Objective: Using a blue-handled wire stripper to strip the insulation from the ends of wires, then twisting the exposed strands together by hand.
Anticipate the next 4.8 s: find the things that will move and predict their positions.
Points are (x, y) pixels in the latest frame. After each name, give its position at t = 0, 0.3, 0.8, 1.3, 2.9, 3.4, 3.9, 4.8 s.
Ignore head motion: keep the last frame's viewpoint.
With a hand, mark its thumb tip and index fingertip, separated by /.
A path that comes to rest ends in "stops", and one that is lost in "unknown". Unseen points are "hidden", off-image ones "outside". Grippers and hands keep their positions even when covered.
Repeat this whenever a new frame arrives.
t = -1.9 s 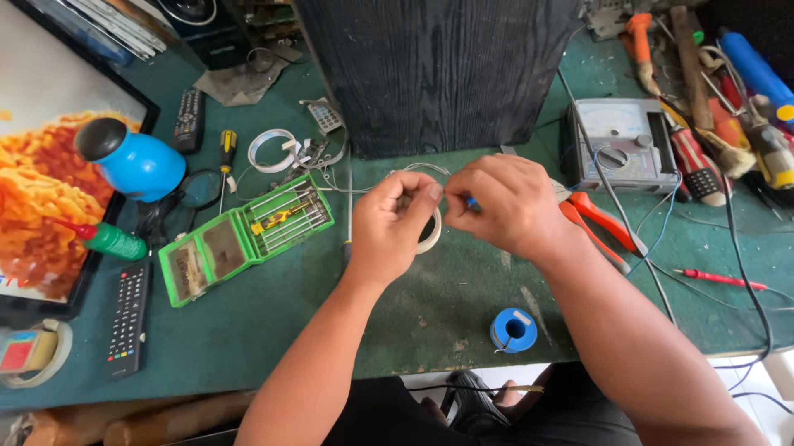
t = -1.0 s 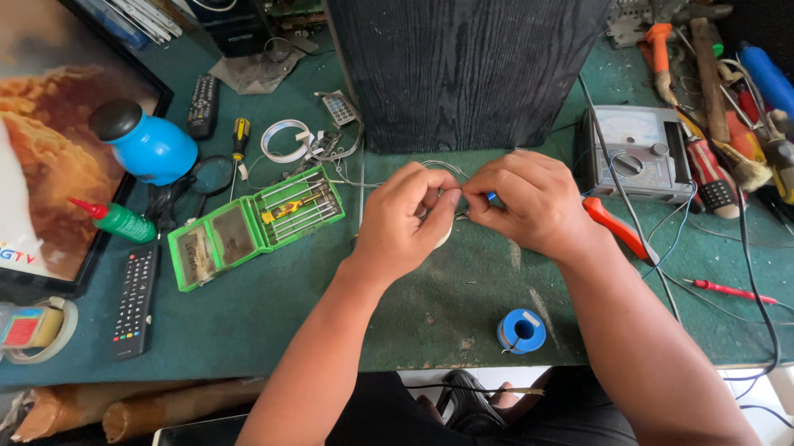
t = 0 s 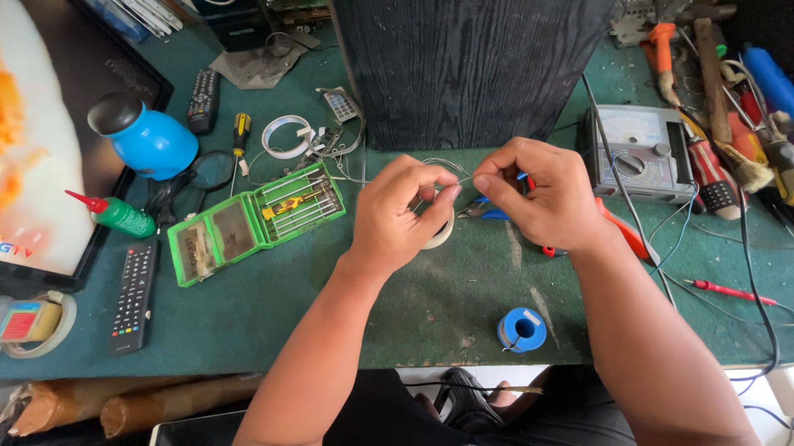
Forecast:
thin gray spliced wire: (465, 180) (465, 180) (465, 180) (464, 181) (471, 172) (465, 185) (458, 198) (453, 185)
left hand: (457, 183)/(456, 176) (456, 184)/(452, 178) (457, 182)/(455, 179) (457, 181)/(455, 178) (440, 177)/(438, 185) unknown
right hand: (480, 177)/(482, 180) (477, 178)/(482, 179) (477, 178)/(482, 178) (474, 180)/(479, 178) (503, 165)/(510, 165) (625, 164)/(644, 174) (454, 209)/(453, 193) (472, 165)/(473, 169)

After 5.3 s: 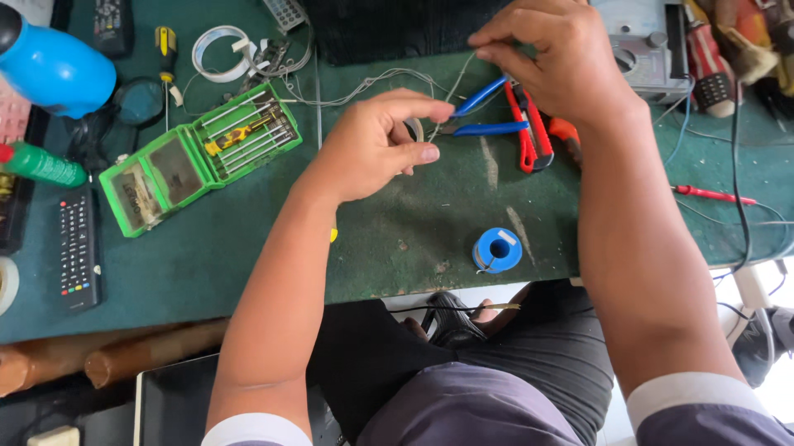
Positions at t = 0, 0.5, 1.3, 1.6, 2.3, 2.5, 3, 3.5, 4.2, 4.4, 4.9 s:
thin gray spliced wire: (454, 87) (436, 202) (447, 207) (448, 215) (440, 219) (444, 229) (445, 228) (452, 221) (446, 231) (440, 229) (424, 241)
blue solder spool: (498, 250) (498, 250) (498, 250) (485, 247) (483, 249) (484, 248) (484, 246) (486, 242) (477, 243) (471, 220) (469, 199)
left hand: (433, 150)/(451, 114) (444, 253)/(440, 211) (464, 238)/(446, 196) (467, 240)/(449, 199) (457, 241)/(442, 200) (461, 256)/(445, 209) (462, 254)/(444, 203) (465, 254)/(449, 199) (448, 268)/(442, 201) (445, 269)/(436, 199) (431, 269)/(424, 222)

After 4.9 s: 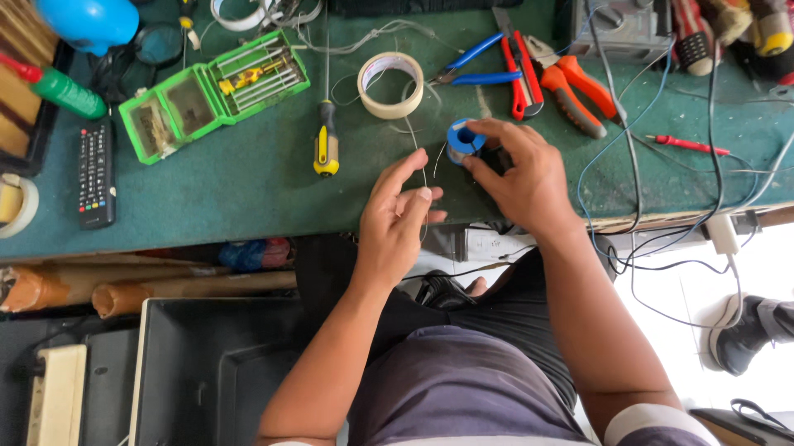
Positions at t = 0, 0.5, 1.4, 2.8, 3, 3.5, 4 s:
orange-handled soldering iron: hidden hidden outside hidden (701, 187) (557, 190) (548, 191)
left hand: (427, 195)/(423, 155) (423, 204)/(413, 164) (445, 201)/(430, 161) (446, 198)/(428, 155) (439, 197)/(428, 157) stops
right hand: (465, 164)/(469, 125) (465, 162)/(471, 122) outside (717, 35)/(704, 33) (732, 229)/(696, 191) (548, 187)/(556, 179) (540, 189)/(545, 183)

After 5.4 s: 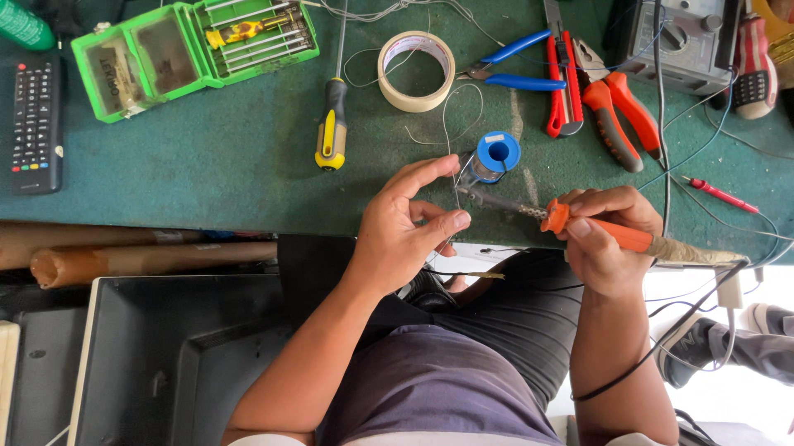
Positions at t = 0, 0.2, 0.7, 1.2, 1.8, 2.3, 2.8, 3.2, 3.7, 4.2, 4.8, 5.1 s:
orange-handled soldering iron: (588, 227) (590, 226) (587, 225) (588, 225) (587, 224) (591, 223) (589, 221) (588, 220) (588, 220) (589, 217) (625, 213) (671, 211)
right hand: (575, 220)/(582, 214) (582, 221)/(586, 214) (578, 220)/(583, 213) (575, 219)/(582, 213) (578, 218)/(583, 212) (583, 216)/(587, 211) (579, 213)/(587, 210) (579, 212)/(585, 209) (581, 212)/(587, 208) (581, 209)/(587, 207) (618, 204)/(622, 202) (709, 214)/(685, 207)

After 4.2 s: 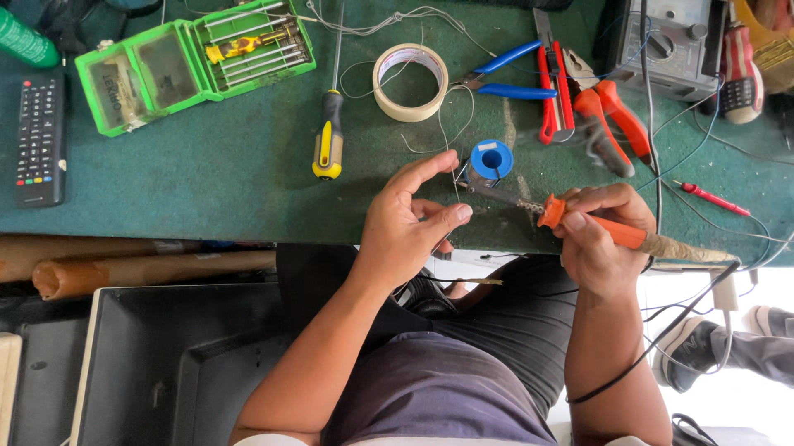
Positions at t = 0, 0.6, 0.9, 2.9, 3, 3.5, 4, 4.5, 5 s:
thin gray spliced wire: (455, 182) (451, 189) (451, 195) (437, 161) (443, 173) (453, 248) (479, 246) (462, 193) (451, 179)
orange-handled soldering iron: (582, 222) (621, 222) (677, 227) hidden hidden hidden hidden hidden hidden
left hand: (466, 209)/(456, 157) (462, 219)/(452, 163) (462, 223)/(451, 169) (445, 188)/(439, 137) (447, 204)/(447, 149) (456, 279)/(470, 214) (430, 271)/(446, 218) (330, 193)/(334, 187) (266, 154)/(261, 167)
right hand: (573, 213)/(579, 211) (610, 208)/(614, 206) (698, 217)/(675, 210) (597, 24)/(585, 14) (506, 130)/(512, 108) (463, 236)/(456, 231) (515, 235)/(516, 228) (584, 201)/(588, 198) (604, 204)/(608, 204)

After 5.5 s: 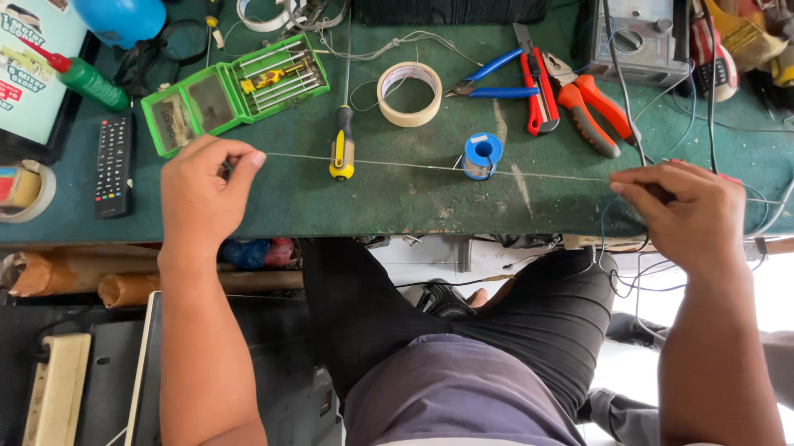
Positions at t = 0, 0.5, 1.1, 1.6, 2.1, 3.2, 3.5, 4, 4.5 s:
thin gray spliced wire: (434, 167) (423, 124) (434, 154) (411, 155) (428, 174) (435, 185) stops
left hand: (257, 154)/(256, 159) (220, 121)/(219, 122) (262, 110)/(250, 97) (541, 140)/(558, 119) (444, 66)/(449, 68) (454, 86)/(453, 76) (460, 90)/(458, 78) stops
right hand: (614, 181)/(618, 176) (605, 137)/(609, 130) (568, 150)/(581, 135) (558, 148)/(600, 135) (528, 100)/(536, 86) (505, 89)/(509, 104) (494, 95)/(500, 99) (492, 95)/(505, 109) (490, 97)/(508, 112)

